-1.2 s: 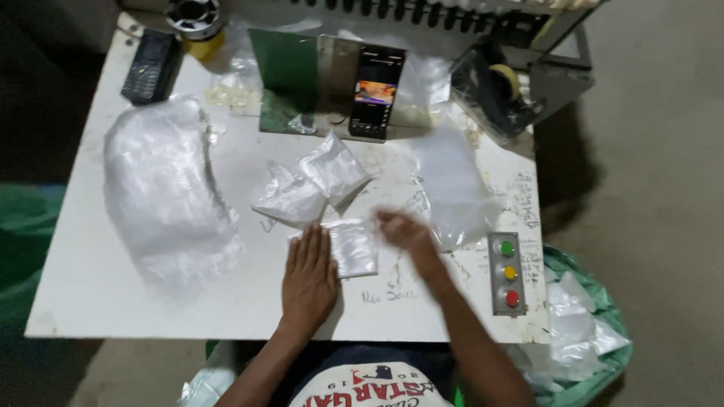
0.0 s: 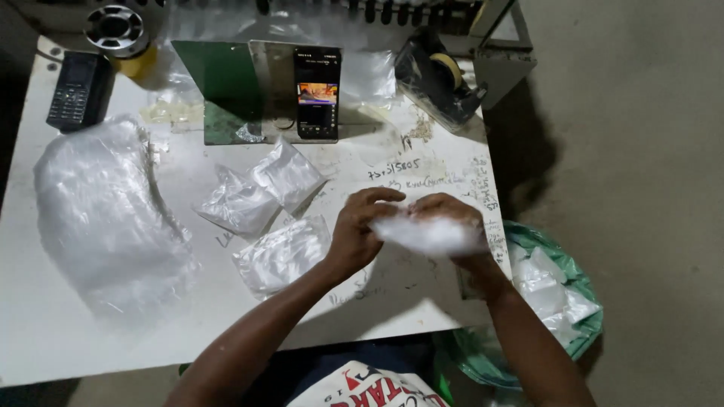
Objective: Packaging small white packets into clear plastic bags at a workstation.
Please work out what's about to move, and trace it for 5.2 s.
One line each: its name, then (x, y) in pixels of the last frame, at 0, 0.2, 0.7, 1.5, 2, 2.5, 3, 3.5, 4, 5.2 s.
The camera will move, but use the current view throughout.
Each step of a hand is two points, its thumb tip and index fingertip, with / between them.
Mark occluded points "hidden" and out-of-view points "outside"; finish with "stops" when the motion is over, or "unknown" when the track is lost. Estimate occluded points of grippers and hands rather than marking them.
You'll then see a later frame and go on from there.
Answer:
folded bundle of white plastic packets: (428, 234) (387, 248) (375, 232) (378, 249) (379, 266) (488, 252) (455, 252) (434, 246) (435, 221) (383, 255)
clear plastic bag: hidden hidden hidden hidden hidden (404, 244) (378, 242) (407, 241) (430, 225) (384, 255)
left hand: (399, 222)/(397, 220) (373, 244)/(381, 251) (363, 209)/(351, 198) (328, 251)/(321, 225) (121, 285)/(118, 289) (376, 217)/(384, 229) (382, 222)/(377, 220) (390, 235)/(397, 228) (411, 225)/(408, 223) (378, 262)/(376, 233)
right hand: (426, 226)/(410, 220) (418, 277)/(390, 255) (372, 259)/(368, 220) (384, 254)/(387, 232) (385, 268)/(387, 244) (489, 264)/(499, 251) (447, 260)/(458, 242) (433, 257)/(438, 241) (436, 231)/(443, 222) (442, 220)/(448, 195)

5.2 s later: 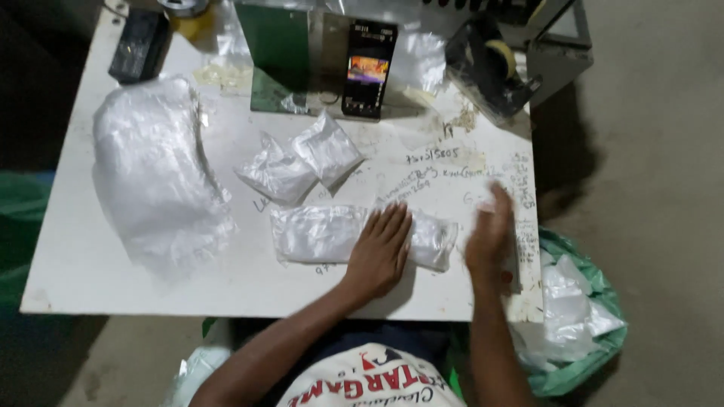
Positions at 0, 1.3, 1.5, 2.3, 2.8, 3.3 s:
folded bundle of white plastic packets: (416, 240) (405, 292) (405, 301) (387, 191) (378, 208) (390, 208)
clear plastic bag: (416, 240) (405, 292) (405, 301) (387, 191) (378, 208) (390, 208)
small strip of clear tape: hidden hidden hidden (538, 84) (531, 99) (415, 218)
left hand: (409, 246)/(410, 217) (403, 258)/(400, 252) (398, 269)/(395, 263) (389, 217)/(388, 211) (395, 225)/(399, 222) (408, 226)/(405, 228)
right hand: (481, 211)/(488, 187) (421, 259)/(418, 257) (422, 268)/(416, 263) (552, 85)/(540, 93) (540, 101)/(543, 107) (416, 215)/(420, 224)

